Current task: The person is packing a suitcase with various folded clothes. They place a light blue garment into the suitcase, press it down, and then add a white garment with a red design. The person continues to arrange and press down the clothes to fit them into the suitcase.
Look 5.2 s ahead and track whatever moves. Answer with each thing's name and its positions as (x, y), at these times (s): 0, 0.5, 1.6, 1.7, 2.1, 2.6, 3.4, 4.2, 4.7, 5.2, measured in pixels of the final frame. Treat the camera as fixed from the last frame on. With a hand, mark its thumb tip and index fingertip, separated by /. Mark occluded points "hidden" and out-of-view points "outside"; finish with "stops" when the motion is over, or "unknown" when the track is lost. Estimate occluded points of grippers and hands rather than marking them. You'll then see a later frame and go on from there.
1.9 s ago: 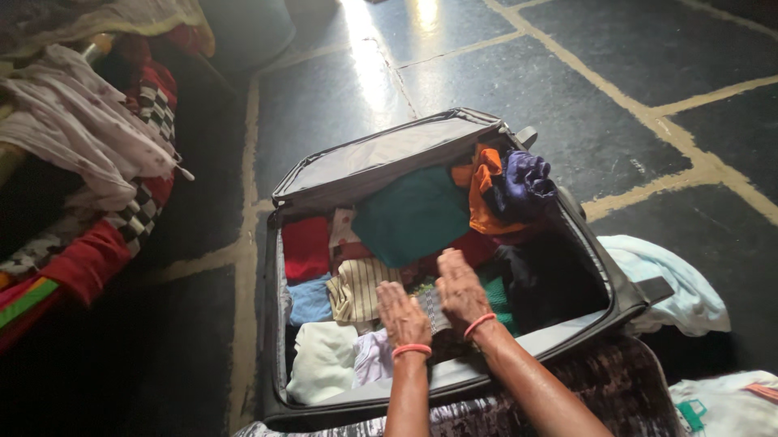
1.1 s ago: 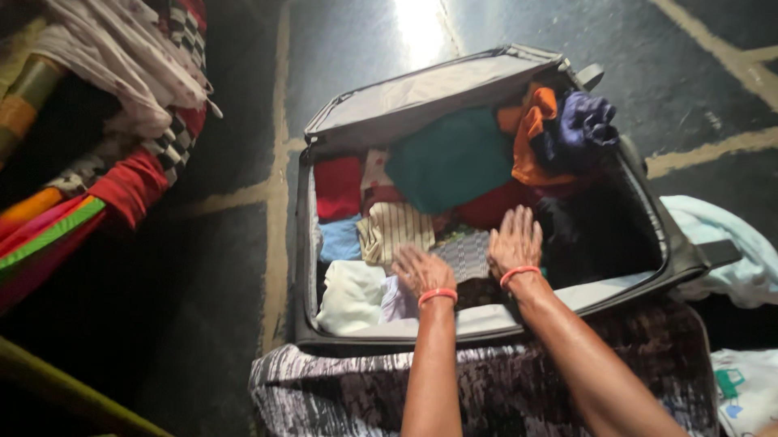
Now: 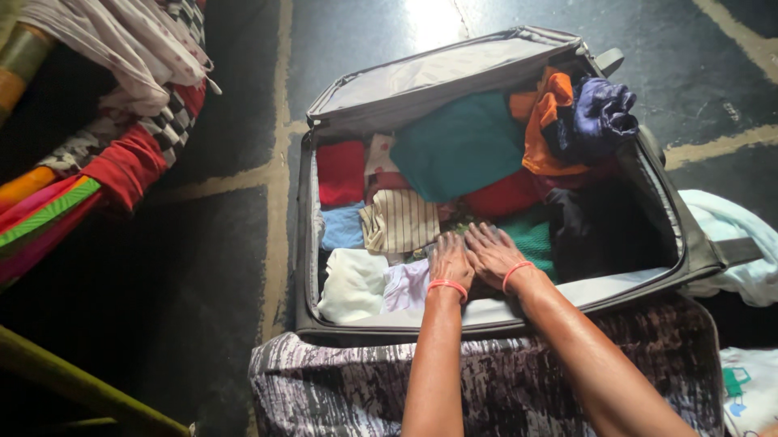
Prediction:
left hand: (463, 249)/(451, 228) (441, 249)/(410, 241) (455, 243)/(435, 223) (462, 251)/(446, 229) (457, 255)/(422, 245) (463, 256)/(445, 235) (474, 243)/(460, 220) (478, 245)/(455, 222) (447, 232)/(413, 223) (443, 259)/(419, 244)
right hand: (470, 248)/(469, 222) (491, 233)/(507, 208) (471, 239)/(473, 212) (466, 252)/(465, 226) (488, 245)/(503, 221) (470, 257)/(470, 233) (481, 238)/(498, 234) (483, 230)/(499, 225) (484, 229)/(494, 225) (485, 238)/(496, 238)

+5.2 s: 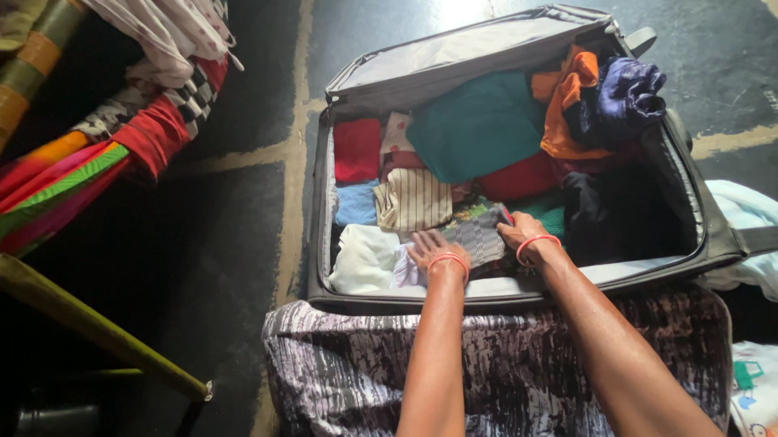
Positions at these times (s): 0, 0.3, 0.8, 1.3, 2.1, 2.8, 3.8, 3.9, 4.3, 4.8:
grey checked folded cloth: (475, 238) (485, 231) (476, 238) (475, 238) (477, 225) (476, 234) (485, 231) (489, 225) (484, 210) (519, 170)
left hand: (456, 241)/(433, 226) (472, 227)/(451, 203) (474, 243)/(448, 226) (476, 237)/(458, 215) (451, 217)/(435, 215) (472, 244)/(448, 232) (469, 234)/(455, 224) (470, 219)/(464, 211) (457, 211)/(459, 207) (450, 226)/(447, 214)
right hand: (499, 224)/(510, 225) (504, 210)/(509, 201) (495, 229)/(508, 207) (483, 236)/(485, 210) (495, 208)/(509, 202) (482, 241)/(484, 216) (514, 209)/(535, 204) (512, 197)/(526, 202) (501, 201)/(497, 207) (541, 178)/(536, 167)

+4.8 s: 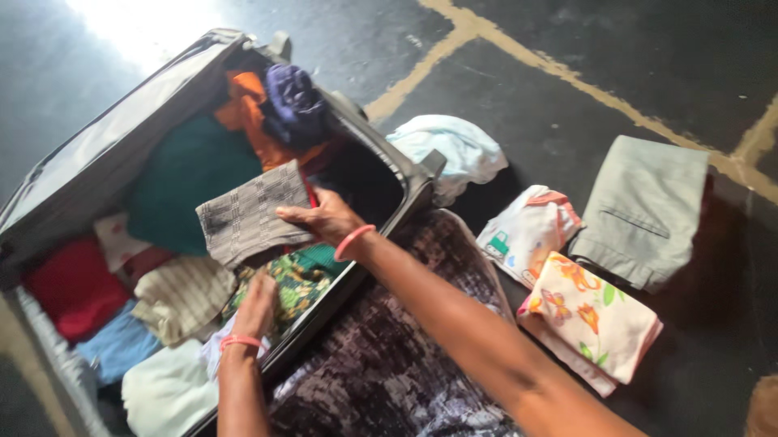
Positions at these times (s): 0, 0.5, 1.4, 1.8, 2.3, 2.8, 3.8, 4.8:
grey checked folded cloth: (255, 215) (522, 206) (539, 226) (515, 242) hidden hidden hidden hidden
cream striped folded garment: (182, 295) (182, 295) (182, 295) (182, 295) (182, 295) (184, 299) (209, 299) (240, 312)
left hand: (266, 280)/(261, 267) (302, 308)/(277, 273) (304, 311)/(279, 274) (343, 300)/(310, 270) (312, 274)/(306, 265) (224, 288)/(192, 305) (273, 294)/(265, 284) (245, 276)/(263, 258)
right hand: (282, 208)/(277, 196) (541, 196)/(522, 182) (506, 228)/(529, 198) (477, 205)/(484, 170) (294, 271)/(272, 258) (303, 275)/(292, 264) (268, 226)/(269, 229) (265, 255)/(259, 260)

